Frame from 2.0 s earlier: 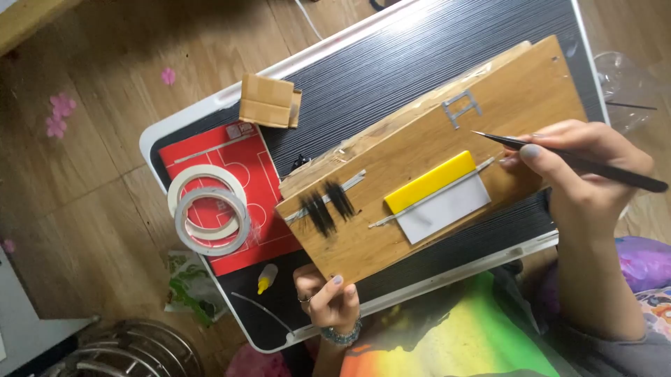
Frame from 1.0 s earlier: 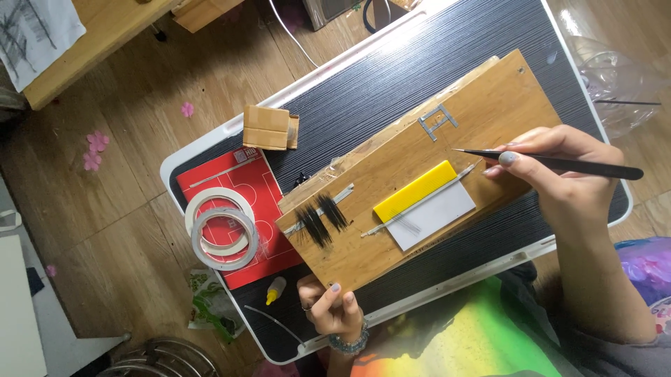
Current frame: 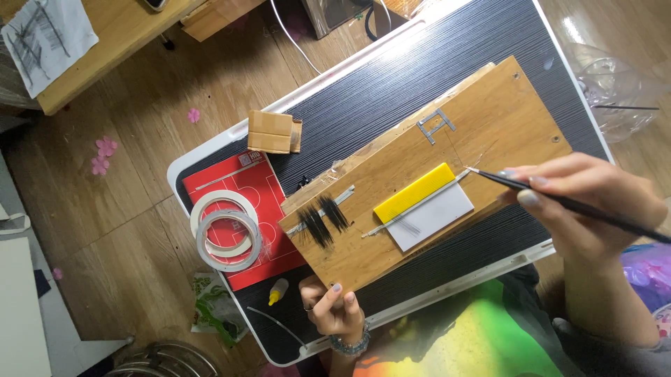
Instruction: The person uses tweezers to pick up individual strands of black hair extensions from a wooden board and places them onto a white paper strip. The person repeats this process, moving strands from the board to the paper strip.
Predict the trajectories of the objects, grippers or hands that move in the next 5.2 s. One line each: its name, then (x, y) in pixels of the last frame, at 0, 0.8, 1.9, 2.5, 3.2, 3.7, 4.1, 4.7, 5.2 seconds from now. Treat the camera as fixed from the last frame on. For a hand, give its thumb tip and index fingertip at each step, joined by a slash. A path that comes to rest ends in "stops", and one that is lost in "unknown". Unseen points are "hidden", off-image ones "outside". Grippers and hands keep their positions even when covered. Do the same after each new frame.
black tweezers: (571, 204) (520, 173) (514, 168) (515, 170) (545, 196) (527, 218) (508, 230) (499, 229) (499, 230)
left hand: (345, 292)/(339, 289) (345, 294)/(339, 290) (345, 295)/(339, 290) (346, 293)/(340, 289) (343, 295)/(337, 290) (344, 294)/(337, 292) (370, 303)/(358, 305) (383, 255)/(370, 249) (381, 254)/(370, 248)
right hand: (524, 195)/(532, 187) (476, 152)/(490, 163) (471, 148)/(486, 155) (471, 150)/(483, 153) (492, 190)/(507, 184) (486, 223)/(495, 216) (469, 234)/(479, 229) (462, 233)/(469, 228) (463, 231)/(470, 229)

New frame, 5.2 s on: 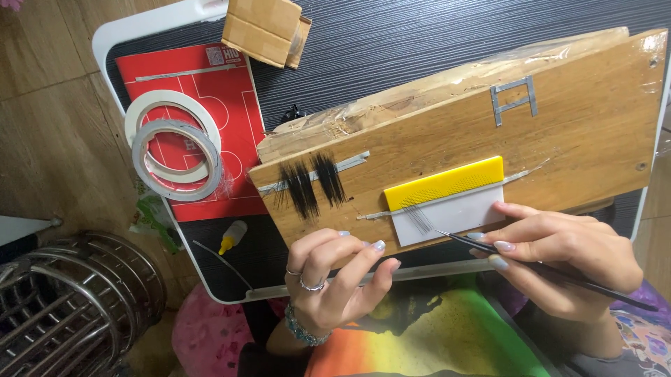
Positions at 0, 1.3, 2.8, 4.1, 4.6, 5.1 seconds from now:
black tweezers: (547, 270) (546, 268) (554, 262) (554, 258) (550, 256) (548, 255)
left hand: (391, 260)/(378, 247) (396, 256)/(381, 243) (441, 295)/(414, 211) (444, 293)/(397, 205) (443, 293)/(409, 209) (443, 291)/(412, 209)
right hand: (496, 253)/(508, 255) (493, 248)/(504, 250) (494, 248)/(507, 245) (491, 242)/(503, 240) (488, 241)/(498, 237) (484, 239)/(497, 236)

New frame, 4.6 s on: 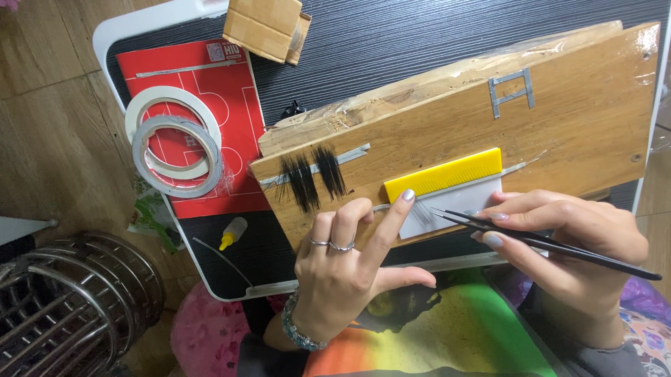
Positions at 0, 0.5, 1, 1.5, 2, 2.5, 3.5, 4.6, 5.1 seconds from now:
black tweezers: (546, 244) (544, 243) (544, 243) (546, 242) (556, 243) (526, 311) (521, 242) (523, 237) (519, 272)
left hand: (441, 283)/(407, 200) (441, 281)/(410, 200) (442, 281)/(419, 203) (444, 287)/(413, 202) (443, 288)/(415, 203) (434, 323)/(426, 306) (323, 304)/(317, 286) (319, 281)/(314, 272) (321, 297)/(314, 284)
right hand: (486, 231)/(496, 227) (481, 229)/(494, 226) (480, 229)/(494, 226) (481, 230)/(494, 224) (499, 232)/(510, 228) (463, 312)/(468, 300) (471, 230)/(481, 228) (472, 223)/(483, 223) (464, 266)/(472, 260)

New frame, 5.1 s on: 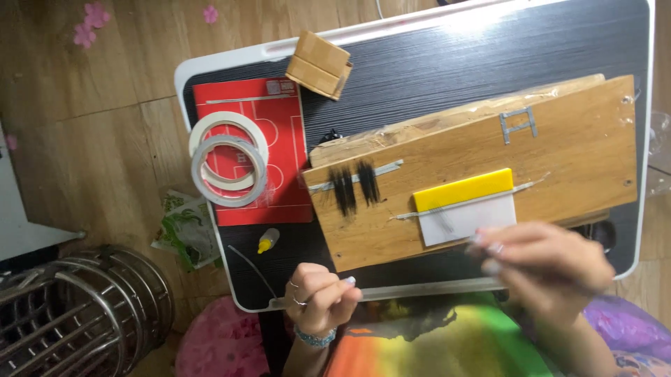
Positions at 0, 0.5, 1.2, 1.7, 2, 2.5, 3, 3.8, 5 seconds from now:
black tweezers: (535, 269) (480, 303) (418, 287) (402, 286) (401, 284) (402, 285) (403, 286) (403, 286) (456, 297)
left hand: (358, 292)/(350, 283) (345, 304)/(340, 298) (352, 289)/(353, 268) (350, 274)/(353, 265) (351, 273)/(354, 265) (351, 274)/(354, 266) (353, 273)/(356, 267) (353, 273)/(356, 267) (353, 281)/(355, 267)
right hand: (486, 266)/(494, 259) (453, 309)/(453, 294) (392, 275)/(396, 259) (382, 274)/(384, 261) (380, 271)/(383, 259) (383, 274)/(386, 260) (382, 273)/(387, 262) (381, 272)/(385, 259) (430, 283)/(417, 275)

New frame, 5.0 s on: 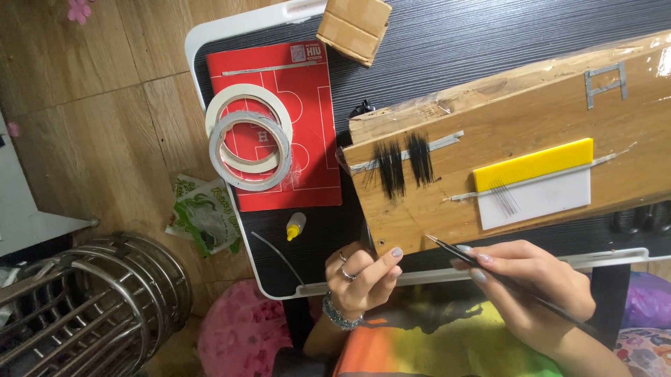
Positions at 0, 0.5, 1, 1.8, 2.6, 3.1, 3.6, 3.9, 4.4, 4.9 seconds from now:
black tweezers: (512, 285) (496, 289) (490, 291) (502, 295) (500, 294) (504, 295) (492, 294) (500, 294) (543, 272) (534, 317)
left hand: (395, 269)/(397, 254) (394, 268)/(397, 252) (423, 273)/(410, 236) (429, 276)/(413, 231) (428, 276)/(413, 232) (429, 278)/(414, 231) (428, 277)/(413, 231) (428, 280)/(411, 235) (403, 284)/(391, 247) (447, 293)/(436, 266)
right hand: (481, 270)/(465, 261) (463, 277)/(472, 269) (467, 279)/(468, 276) (466, 279)/(477, 276) (466, 278)/(475, 274) (470, 281)/(479, 275) (461, 280)/(470, 274) (468, 283)/(476, 277) (527, 278)/(525, 262) (512, 317)/(523, 312)

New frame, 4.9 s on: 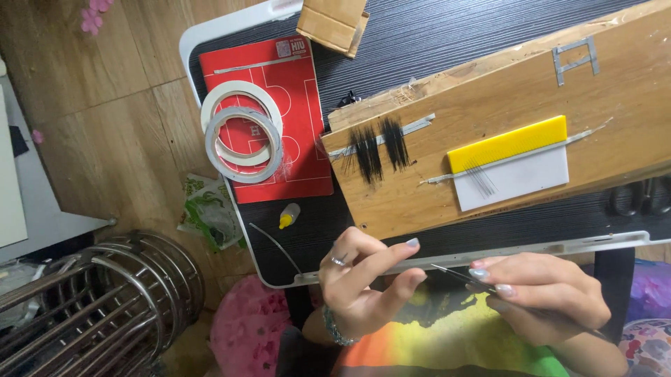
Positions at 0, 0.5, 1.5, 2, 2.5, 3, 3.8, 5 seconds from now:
black tweezers: (516, 297) (528, 315) (533, 322) (533, 324) (532, 324) (533, 328) (531, 318) (503, 350)
left hand: (420, 271)/(412, 247) (427, 268)/(428, 264) (435, 278)/(439, 270) (436, 280)/(440, 272) (435, 280)/(437, 272) (434, 280)/(438, 272) (427, 300)/(433, 262) (429, 287)/(426, 279)
right hand: (495, 299)/(504, 293) (500, 316)/(512, 302) (498, 314)/(513, 308) (499, 316)/(513, 312) (495, 317)/(512, 311) (501, 322)/(511, 314) (507, 316)/(519, 306) (486, 358)/(497, 345)

